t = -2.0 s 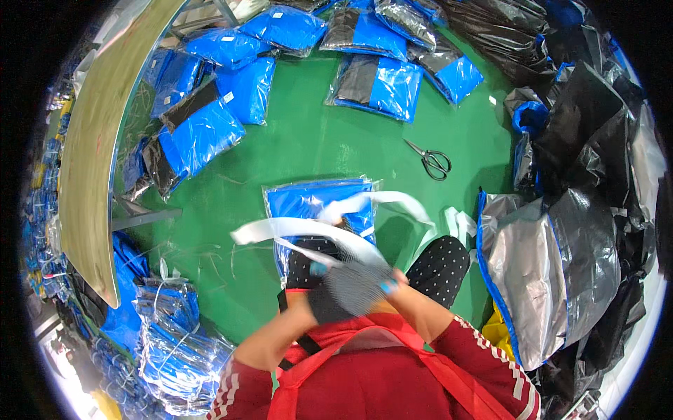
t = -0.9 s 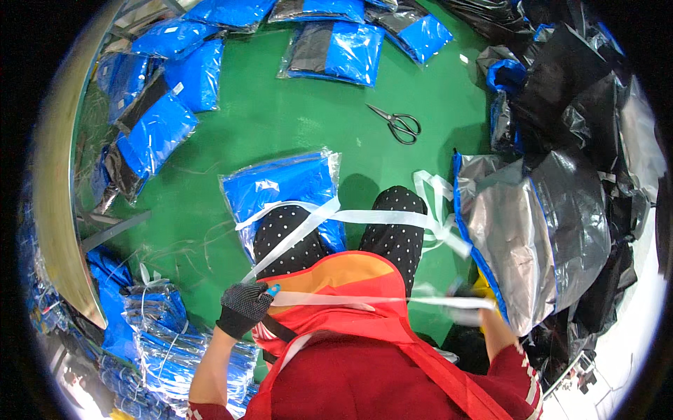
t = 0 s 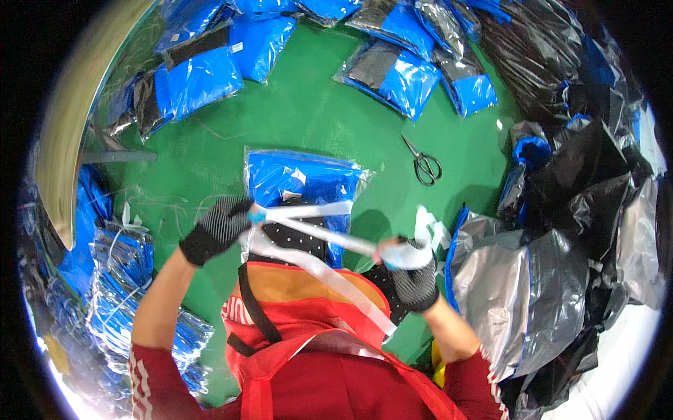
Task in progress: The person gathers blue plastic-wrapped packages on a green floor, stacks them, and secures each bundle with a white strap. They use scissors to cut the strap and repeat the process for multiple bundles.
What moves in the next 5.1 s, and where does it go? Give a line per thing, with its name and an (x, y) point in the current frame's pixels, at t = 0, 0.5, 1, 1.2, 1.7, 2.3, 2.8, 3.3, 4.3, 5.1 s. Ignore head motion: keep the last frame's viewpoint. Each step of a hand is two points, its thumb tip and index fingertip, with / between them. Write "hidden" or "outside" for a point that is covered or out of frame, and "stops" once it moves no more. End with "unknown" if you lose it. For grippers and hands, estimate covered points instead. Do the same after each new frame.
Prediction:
bundle of blue plastic-wrapped packages: (302, 194) (302, 194) (302, 194) (291, 217) (293, 214) (284, 203) (281, 192) (297, 195) (249, 198) (249, 198)
long white strap: (321, 231) (296, 216) (312, 237) (329, 240) (318, 236) (303, 202) (304, 191) (301, 293) (260, 162) (302, 180)
left hand: (252, 216)/(255, 208) (269, 277)/(271, 273) (261, 274)/(250, 271) (268, 275)/(260, 271) (274, 271)/(271, 273) (244, 238)/(244, 244) (238, 220)/(234, 235) (240, 273)/(242, 274) (275, 178)/(277, 177) (274, 141)/(270, 144)
right hand: (374, 242)/(374, 243) (308, 145)/(310, 142) (360, 181)/(361, 179) (359, 187)/(364, 187) (346, 180)/(351, 181) (334, 135)/(334, 139) (353, 172)/(354, 170) (356, 203)/(358, 205) (278, 141)/(275, 145) (301, 171)/(307, 172)

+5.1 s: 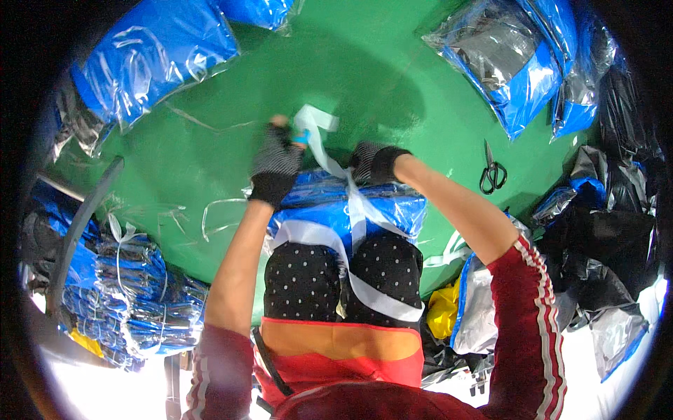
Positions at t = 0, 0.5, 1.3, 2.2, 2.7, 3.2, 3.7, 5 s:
long white strap: (352, 199) (321, 307) (269, 267) (296, 236) (295, 232) (316, 226) (321, 219) (309, 228)
left hand: (308, 136)/(297, 127) (261, 299)/(249, 286) (217, 259)/(220, 251) (165, 293)/(180, 271) (244, 238)/(264, 235) (260, 215)/(264, 206) (266, 201)/(270, 200) (266, 240)/(264, 236)
right hand: (350, 179)/(354, 170) (354, 201)/(353, 197) (246, 254)/(245, 242) (263, 253)/(262, 253) (261, 251)/(258, 246) (264, 262)/(265, 252) (270, 270)/(286, 260) (278, 237)/(285, 225)

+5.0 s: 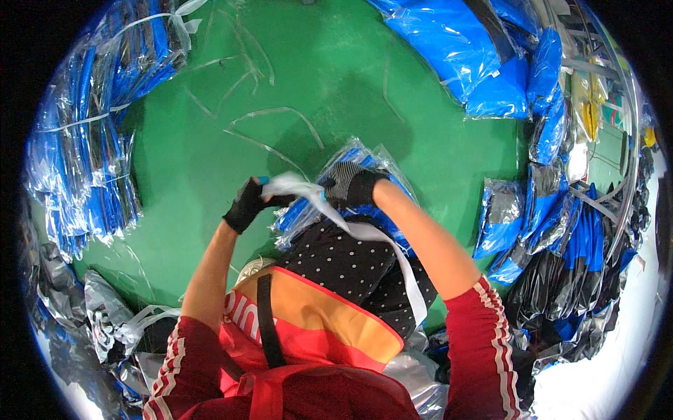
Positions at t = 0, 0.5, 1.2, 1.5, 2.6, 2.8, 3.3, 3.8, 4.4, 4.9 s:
long white strap: (336, 215) (309, 264) (324, 270) (321, 271) (312, 271) (311, 274) (282, 277) (315, 236) (253, 139) (261, 171)
black scissors: (443, 277) (443, 277) (443, 277) (443, 277) (443, 277) (443, 277) (443, 277) (443, 277) (444, 268) (426, 265)
left hand: (268, 192)/(263, 188) (269, 181)/(272, 170) (322, 196)/(323, 185) (318, 189)/(322, 184) (304, 180)/(309, 189) (303, 183)/(297, 183) (311, 175)/(300, 180) (333, 278)/(338, 258) (257, 223)/(247, 207) (279, 192)/(277, 180)
right hand: (320, 194)/(330, 194) (323, 195)/(323, 192) (323, 194)/(323, 189) (324, 178)/(321, 172) (330, 186)/(328, 183) (342, 201)/(337, 193) (323, 210)/(324, 210) (395, 325)/(394, 316) (438, 271)/(445, 266) (416, 268)/(422, 265)

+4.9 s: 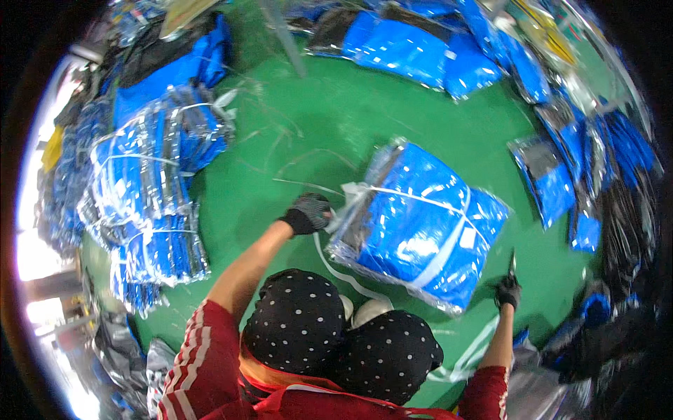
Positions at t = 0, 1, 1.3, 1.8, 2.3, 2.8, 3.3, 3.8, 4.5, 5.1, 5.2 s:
bundle of blue plastic-wrapped packages: (421, 226) (421, 226) (421, 226) (388, 213) (103, 302) (157, 233) hidden hidden hidden hidden hidden
long white strap: (326, 247) (328, 215) (350, 277) (349, 275) (348, 273) (348, 273) (348, 273) (348, 273) (348, 273) (374, 294) (389, 300)
black scissors: (511, 275) (339, 241) (484, 261) (267, 242) hidden (482, 251) (510, 319) stops
blue and black plastic-wrapped package: (570, 334) (570, 334) (570, 334) (570, 334) (570, 334) (570, 334) (570, 334) (570, 334) (576, 249) (520, 164) (520, 164)
left hand: (331, 221)/(328, 215) (287, 233)/(294, 228) (299, 276)/(308, 262) (321, 217)/(329, 212) (135, 312)/(136, 304) (204, 263)/(203, 259) (416, 224)/(417, 227) (499, 220)/(500, 219) (496, 252)/(512, 245) (425, 313)/(431, 313) (452, 305)/(450, 299)
right hand: (501, 281)/(507, 276) (347, 268)/(340, 261) (465, 277)/(473, 261) (478, 220)/(459, 206) (48, 220)/(44, 192) (472, 258)/(486, 260) (496, 312)/(502, 315) (544, 316)/(547, 322) (544, 246)/(542, 238) (386, 412)/(382, 404) (382, 384)/(379, 383)

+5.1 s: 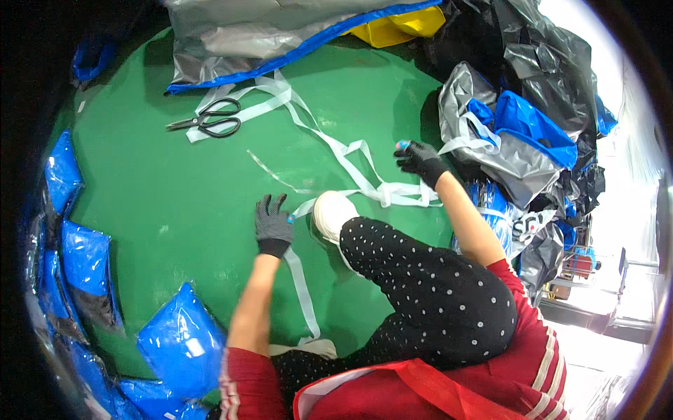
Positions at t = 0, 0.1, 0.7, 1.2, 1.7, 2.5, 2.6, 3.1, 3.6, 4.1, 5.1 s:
long white strap: (310, 207) (302, 194) (227, 160) (130, 203) (206, 213) (260, 209) (222, 240) (254, 170) (204, 231) (179, 291) (146, 201)
left hand: (293, 210)/(286, 202) (262, 200)/(258, 201) unknown
right hand: (404, 140)/(399, 146) (383, 170)/(382, 166) (358, 175)/(358, 166) unknown

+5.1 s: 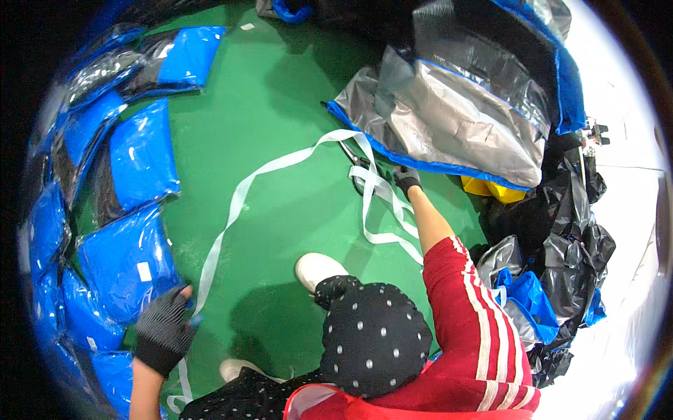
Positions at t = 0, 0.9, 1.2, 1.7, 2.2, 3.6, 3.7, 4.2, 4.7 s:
long white strap: (258, 173) (247, 214) stops
black scissors: (361, 168) (341, 197) (341, 215) (279, 112) (272, 96) stops
blue and black plastic-wrapped package: (128, 262) (128, 262) (128, 262) (127, 264) (130, 265) (189, 296) (189, 297) (167, 258) (167, 258)
blue and black plastic-wrapped package: (137, 160) (137, 160) (137, 160) (137, 160) (137, 159) (163, 158) (155, 159) (193, 308) (194, 297)
left hand: (192, 324)/(186, 291) (326, 218)/(318, 204) (319, 212)/(313, 212) (184, 266)/(173, 275) (139, 303)/(147, 297) (233, 276)/(198, 278) (227, 279)/(196, 277) (178, 341)/(172, 340) (198, 337)/(195, 335)
right hand: (390, 168)/(393, 168) (345, 191)/(354, 189) (385, 203)/(386, 196) (286, 99)/(278, 100) (172, 177)/(177, 162) (194, 145)/(204, 137) (190, 136)/(188, 140) (280, 266)/(265, 261) (215, 283)/(194, 236)

